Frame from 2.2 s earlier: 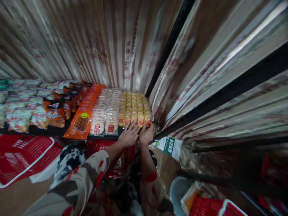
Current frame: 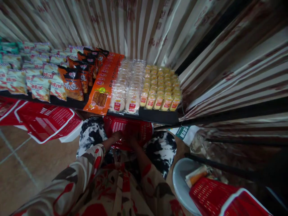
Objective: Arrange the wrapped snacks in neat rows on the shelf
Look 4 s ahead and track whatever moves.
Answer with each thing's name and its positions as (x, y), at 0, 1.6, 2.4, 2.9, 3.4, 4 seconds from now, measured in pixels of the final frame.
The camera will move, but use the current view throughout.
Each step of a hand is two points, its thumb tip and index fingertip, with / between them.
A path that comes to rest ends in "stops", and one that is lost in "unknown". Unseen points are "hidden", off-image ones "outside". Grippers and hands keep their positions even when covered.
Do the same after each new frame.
small yellow wrapped cake with red label: hidden hidden hidden (130, 136) (133, 133) (141, 126)
right hand: (124, 138)/(125, 138) (118, 141)/(116, 139) unknown

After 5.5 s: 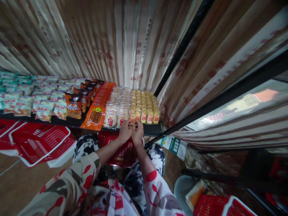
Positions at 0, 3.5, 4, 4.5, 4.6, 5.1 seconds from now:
right hand: (135, 125)/(135, 120) (117, 145)/(119, 143) unknown

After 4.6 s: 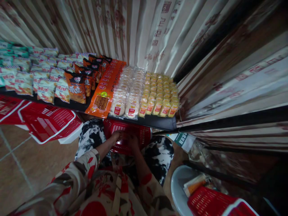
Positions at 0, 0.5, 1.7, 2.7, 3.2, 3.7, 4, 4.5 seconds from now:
small yellow wrapped cake with red label: hidden (126, 135) (134, 135) (152, 115) (151, 112) stops
left hand: (124, 134)/(123, 133) (124, 134)/(124, 132) (134, 135)/(132, 132) (148, 127)/(152, 121) (141, 124)/(147, 119) (141, 123)/(147, 119) stops
right hand: (128, 135)/(127, 134) (129, 137)/(128, 135) (136, 138)/(134, 137) (153, 120)/(153, 118) (152, 115)/(151, 114) (152, 115)/(151, 113) (152, 115)/(152, 113) (151, 115)/(152, 115)

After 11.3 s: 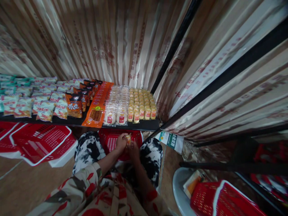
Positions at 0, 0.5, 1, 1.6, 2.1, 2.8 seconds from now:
small yellow wrapped cake with red label: (128, 139) (134, 138) (142, 126) (143, 118) stops
left hand: (126, 139)/(128, 135) (132, 136)/(134, 132) (137, 132)/(141, 129) (135, 130)/(140, 123) (134, 130)/(139, 124) (134, 130)/(140, 126)
right hand: (128, 143)/(128, 142) (132, 141)/(135, 138) (141, 130)/(145, 127) (143, 120)/(147, 117) (142, 120)/(147, 116) (142, 121)/(144, 118)

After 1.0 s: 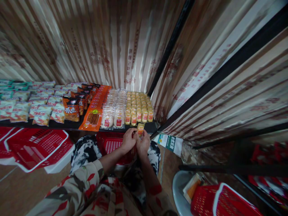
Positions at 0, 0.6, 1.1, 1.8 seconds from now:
small yellow wrapped cake with red label: (140, 129) (141, 120) stops
right hand: (138, 132)/(142, 130) (140, 123)/(145, 120) (140, 123)/(144, 119) (139, 123)/(141, 121)

